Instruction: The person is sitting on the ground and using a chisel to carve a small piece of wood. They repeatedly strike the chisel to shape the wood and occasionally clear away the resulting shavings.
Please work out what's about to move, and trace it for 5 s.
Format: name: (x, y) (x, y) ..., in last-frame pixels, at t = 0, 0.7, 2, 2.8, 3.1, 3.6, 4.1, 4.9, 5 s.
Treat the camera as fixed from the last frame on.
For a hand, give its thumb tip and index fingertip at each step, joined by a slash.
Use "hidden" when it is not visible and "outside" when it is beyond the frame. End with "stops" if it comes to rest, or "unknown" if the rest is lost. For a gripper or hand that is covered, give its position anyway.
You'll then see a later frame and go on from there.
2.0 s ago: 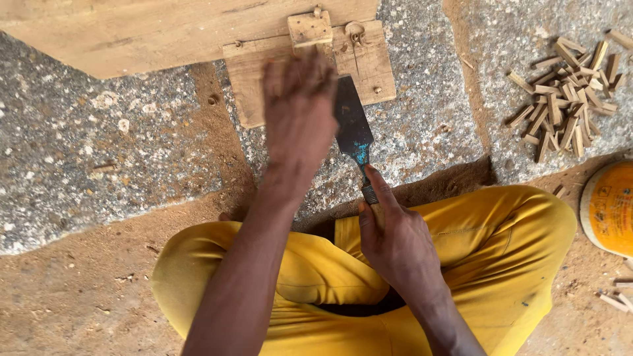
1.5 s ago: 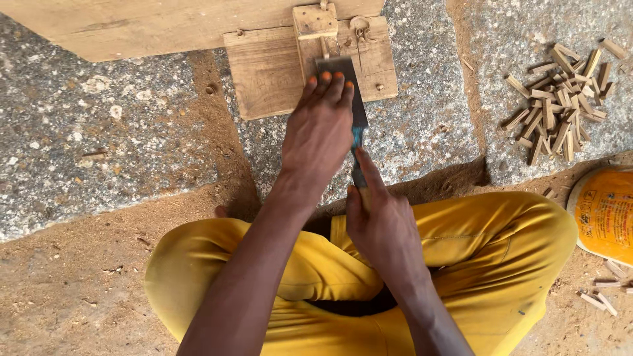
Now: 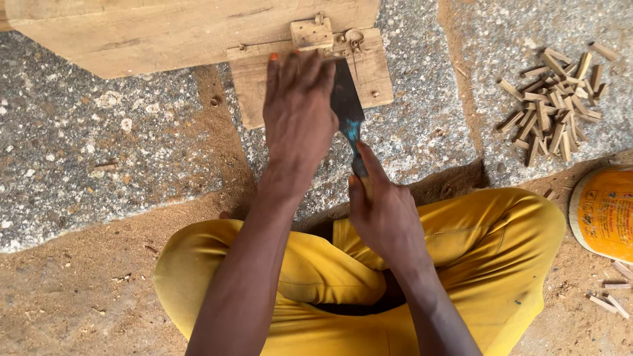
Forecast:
wide chisel with wooden handle and blue neck: (353, 136) (396, 158) (370, 207) (370, 200) (370, 200) (363, 197) (360, 191) stops
small thin wooden stick: hidden hidden (310, 71) (310, 72) (316, 74) (318, 79) stops
left hand: (314, 94)/(328, 65) (318, 92)/(328, 75) (312, 76)/(309, 42) (311, 74)/(308, 45) (316, 73)/(314, 51) (323, 78)/(315, 60) stops
right hand: (354, 180)/(362, 140) (391, 200)/(403, 171) (398, 235)/(372, 207) (397, 230)/(371, 199) (380, 240)/(376, 202) (365, 237)/(368, 198) (358, 237)/(367, 197) (361, 230)/(369, 194) (361, 231)/(369, 194)

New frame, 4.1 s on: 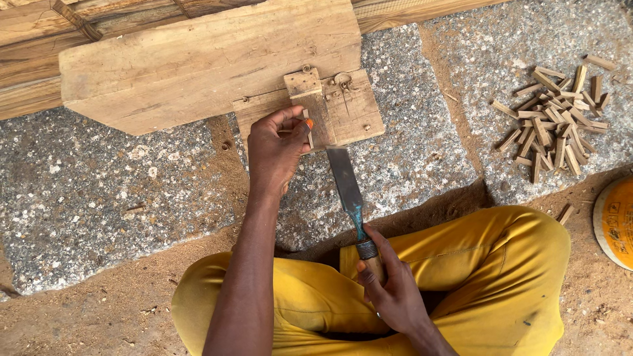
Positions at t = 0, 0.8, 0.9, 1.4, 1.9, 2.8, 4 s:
wide chisel with wooden handle and blue neck: (358, 222) (361, 218) (361, 218) (361, 221) (398, 221) (537, 179) (599, 189)
small thin wooden stick: (309, 129) (309, 128) (308, 128) (318, 128) (317, 131) hidden (387, 138)
left hand: (309, 124)/(303, 110) (308, 124)/(302, 108) (308, 125)/(302, 108) (318, 128)/(313, 108) (317, 123)/(316, 108) (418, 147)/(409, 139) (467, 203)/(472, 213)
right hand: (358, 266)/(366, 227) (361, 259)/(369, 224) (361, 260)/(369, 224) (360, 261)/(369, 224) (406, 267)/(407, 230) (536, 225)/(537, 190) (579, 230)/(573, 211)

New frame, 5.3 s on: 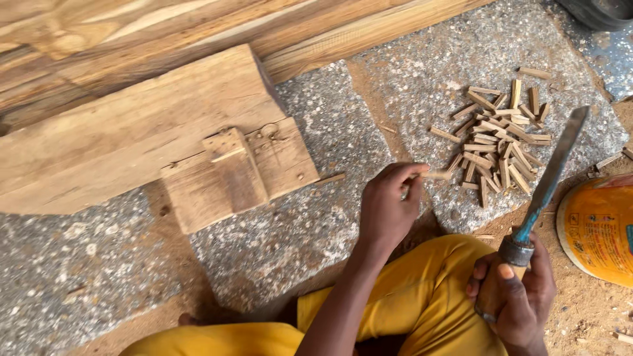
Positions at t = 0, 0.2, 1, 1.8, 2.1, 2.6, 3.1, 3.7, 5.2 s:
wide chisel with wooden handle and blue neck: (529, 220) (523, 225) (500, 220) (503, 224) (503, 223) (503, 221) (504, 225) (501, 217) (285, 276)
small square wooden stick: (434, 175) (401, 195) (285, 246) (299, 237) (301, 234) (297, 225) (231, 179) stops
left hand: (420, 179)/(425, 166) (380, 203)/(384, 189) (275, 228)/(284, 210) (287, 233)/(293, 212) (299, 244)/(284, 205) (301, 238)/(292, 206) (235, 208)/(214, 177) (236, 199)/(225, 178) (234, 212)/(220, 178)
right hand: (507, 267)/(513, 235) (502, 271)/(512, 235) (480, 265)/(486, 238) (482, 271)/(487, 244) (482, 270)/(488, 244) (482, 267)/(488, 237) (484, 269)/(490, 248) (481, 262)/(491, 238) (294, 314)/(294, 274)

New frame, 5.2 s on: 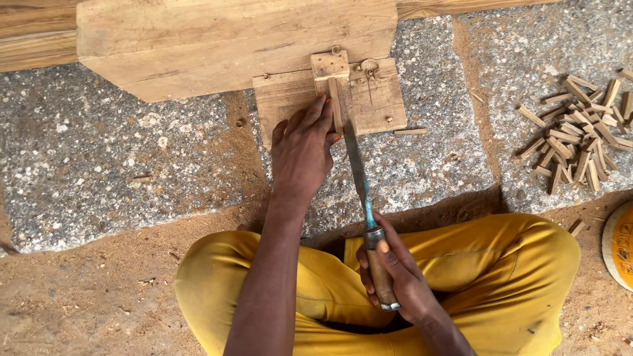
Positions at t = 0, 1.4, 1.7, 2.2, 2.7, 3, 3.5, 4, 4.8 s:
wide chisel with wooden handle and blue neck: (369, 212) (367, 215) (364, 211) (365, 197) (363, 195) (362, 186) (356, 161) (359, 181) (363, 201)
right hand: (379, 246)/(373, 213) (380, 246)/(372, 215) (374, 238)/(368, 208) (374, 226)/(369, 196) (374, 226)/(372, 199) (373, 225)/(371, 199) (365, 192)/(363, 165) (371, 212)/(369, 186) (370, 220)/(368, 195)

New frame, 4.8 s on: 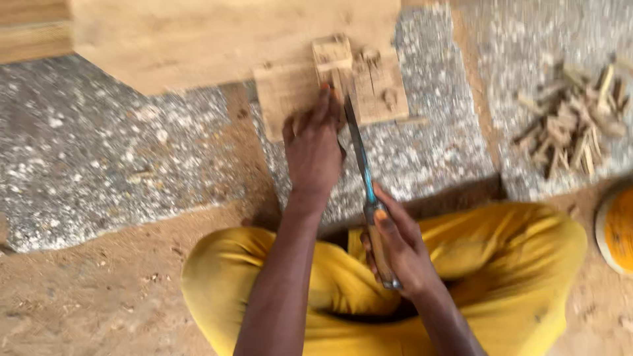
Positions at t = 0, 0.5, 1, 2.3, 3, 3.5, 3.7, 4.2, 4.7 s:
wide chisel with wooden handle and blue neck: (369, 188) (366, 169) (363, 159) (375, 172) (365, 186) (368, 185) (369, 188) (364, 174) (363, 169)
small square wooden stick: (338, 93) (338, 80) (336, 85) (337, 86) (336, 82) (339, 88) (336, 89) (334, 89) (334, 81)
left hand: (316, 123)/(331, 85) (319, 125)/(331, 86) (320, 133)/(329, 93) (327, 138)/(328, 89) (325, 128)/(329, 87) (320, 126)/(330, 89) (322, 123)/(329, 84) (319, 125)/(327, 84) (321, 130)/(328, 88)
right hand: (377, 207)/(372, 181) (376, 197)/(371, 171) (371, 196)/(370, 167) (394, 202)/(386, 172) (385, 210)/(374, 183) (384, 204)/(375, 181) (385, 204)/(374, 182) (383, 192)/(372, 168) (381, 193)/(372, 173)

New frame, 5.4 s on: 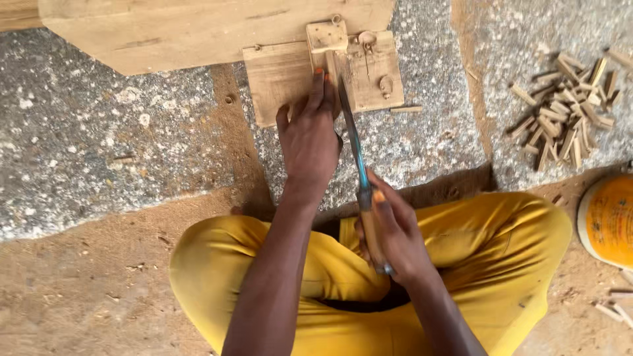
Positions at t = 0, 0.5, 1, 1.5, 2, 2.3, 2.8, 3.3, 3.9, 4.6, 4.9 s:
wide chisel with wooden handle and blue neck: (362, 174) (363, 163) (357, 133) (357, 123) (366, 135) (355, 128) (353, 126) (380, 131) (401, 149) (397, 172) (391, 172)
small square wooden stick: (332, 76) (332, 73) (335, 74) (332, 62) (334, 67) (331, 66) (332, 64) (331, 68) (331, 64) (337, 62) (338, 61)
left hand: (317, 110)/(327, 69) (314, 115)/(326, 73) (317, 120)/(329, 76) (317, 117)/(326, 70) (316, 120)/(324, 68) (317, 119)/(325, 72) (316, 116)/(323, 69) (319, 120)/(322, 71) (320, 106)/(334, 70) (324, 111)/(350, 80) (323, 109)/(351, 74)
right hand: (378, 184)/(368, 160) (378, 178)/(367, 157) (376, 156)/(365, 137) (375, 147)/(365, 125) (390, 160)/(376, 137) (373, 150)/(360, 128) (367, 150)/(358, 127) (397, 156)/(384, 132) (418, 175)/(404, 152) (410, 202)/(402, 175) (398, 206)/(395, 177)

